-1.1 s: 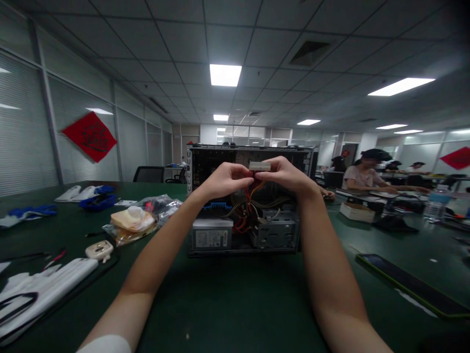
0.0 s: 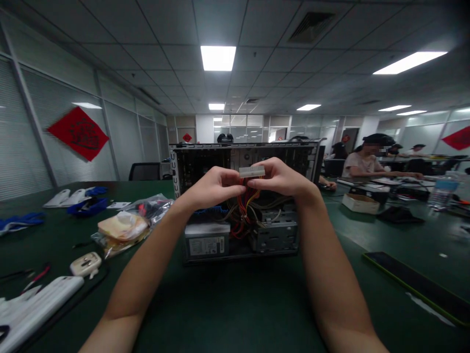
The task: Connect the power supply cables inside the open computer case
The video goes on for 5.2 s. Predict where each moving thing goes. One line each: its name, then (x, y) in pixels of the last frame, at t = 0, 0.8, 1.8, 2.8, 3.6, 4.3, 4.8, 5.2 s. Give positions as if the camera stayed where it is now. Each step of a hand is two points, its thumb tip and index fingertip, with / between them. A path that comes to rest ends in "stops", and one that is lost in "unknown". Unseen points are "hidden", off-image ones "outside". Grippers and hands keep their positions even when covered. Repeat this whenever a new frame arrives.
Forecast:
left hand: (247, 192)/(245, 194) (243, 188)/(244, 191) (241, 190)/(248, 190) (252, 196)/(255, 192) (241, 187)/(246, 187) (247, 191)/(253, 187) (248, 193)/(254, 190) (250, 194)/(251, 191)
right hand: (245, 187)/(249, 186) (242, 186)/(243, 182) (241, 189)/(239, 184) (250, 194)/(243, 189) stops

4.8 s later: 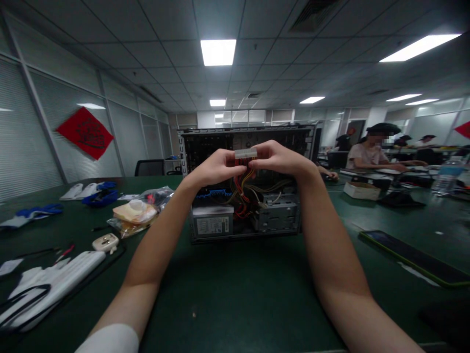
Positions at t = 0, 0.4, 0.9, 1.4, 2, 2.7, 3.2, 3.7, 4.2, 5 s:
left hand: (249, 173)/(254, 170) (251, 173)/(252, 172) (248, 173)/(254, 172) (248, 173)/(250, 172) (250, 176)/(256, 177) (250, 177)/(251, 178) (249, 178)/(250, 178) (248, 178)/(252, 179) (250, 178)/(251, 178) (247, 177)/(248, 178)

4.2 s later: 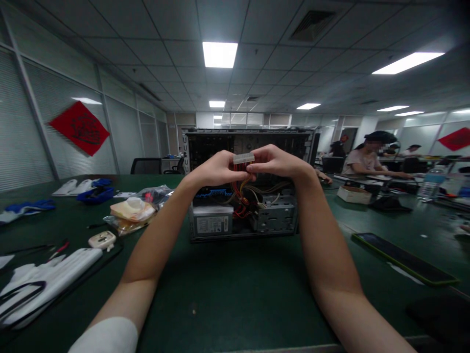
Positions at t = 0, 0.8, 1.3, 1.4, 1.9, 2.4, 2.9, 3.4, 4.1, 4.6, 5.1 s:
white 24-pin power connector with colored wires: (244, 159) (242, 158) (241, 157) (241, 157) (241, 157) (236, 154) (235, 153) (235, 154) (236, 154) (233, 151) (242, 161)
left hand: (252, 179)/(252, 178) (249, 177)/(249, 178) (248, 176)/(247, 177) (249, 177)/(248, 177) (244, 174)/(240, 176) (244, 170)/(239, 174) (243, 170)/(239, 173) (240, 169)/(237, 171) (242, 171)/(238, 172) (238, 165)/(236, 166) (243, 167)/(249, 164)
right hand: (245, 173)/(245, 174) (249, 173)/(248, 174) (247, 172)/(246, 172) (246, 173)/(246, 173) (246, 172)/(245, 171) (241, 165)/(243, 166) (239, 164)/(242, 166) (240, 166)/(240, 167) (240, 170)/(244, 172) (232, 169)/(233, 177) (230, 176)/(229, 178)

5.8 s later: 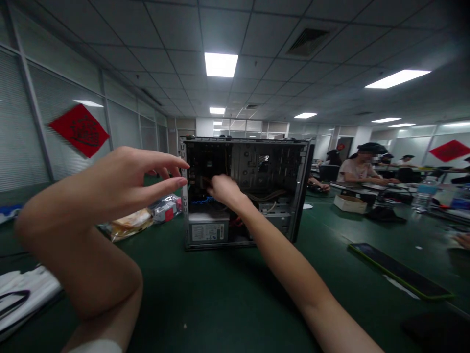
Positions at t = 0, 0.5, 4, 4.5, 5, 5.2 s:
white 24-pin power connector with colored wires: (198, 181) (203, 186) (214, 189) (219, 184) hidden hidden
left hand: (190, 186)/(191, 172) (187, 184)/(189, 177) (206, 194)/(215, 196) (208, 195)/(213, 196) unknown

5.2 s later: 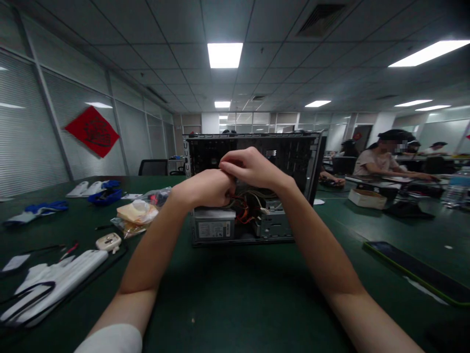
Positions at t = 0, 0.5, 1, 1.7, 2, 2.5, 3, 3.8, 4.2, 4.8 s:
white 24-pin power connector with colored wires: hidden hidden (245, 164) (248, 158) (245, 150) (246, 151) (241, 151) (246, 157) stops
left hand: (225, 198)/(228, 202) (246, 190)/(251, 172) (239, 177)/(257, 164) (242, 175)/(260, 153) (236, 165)/(247, 150) (243, 170)/(243, 168) (235, 164)/(234, 167) (245, 174)/(250, 175) (252, 173)/(251, 166) (242, 169)/(241, 168)
right hand: (221, 168)/(219, 172) (249, 164)/(231, 178) (245, 180)/(244, 184) (246, 175)/(245, 176) (246, 169)/(239, 166) (248, 168)/(240, 163) (242, 169)/(237, 164) (248, 174)/(242, 170) (246, 171)/(241, 168) (244, 173)/(242, 169)

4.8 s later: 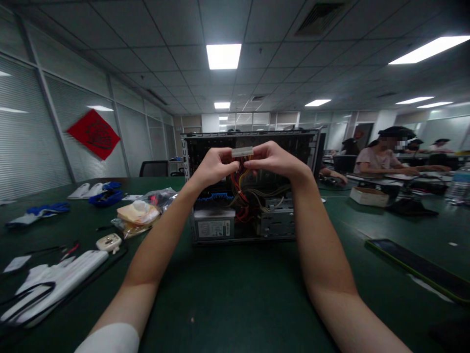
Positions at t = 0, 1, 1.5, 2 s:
white 24-pin power connector with colored wires: (242, 152) (241, 153) (227, 148) (198, 176)
left hand: (240, 167)/(240, 166) (237, 167)/(235, 169) (227, 162)/(216, 168) unknown
right hand: (242, 171)/(241, 168) (241, 169)/(239, 168) (229, 167)/(229, 175) (204, 179)/(217, 187)

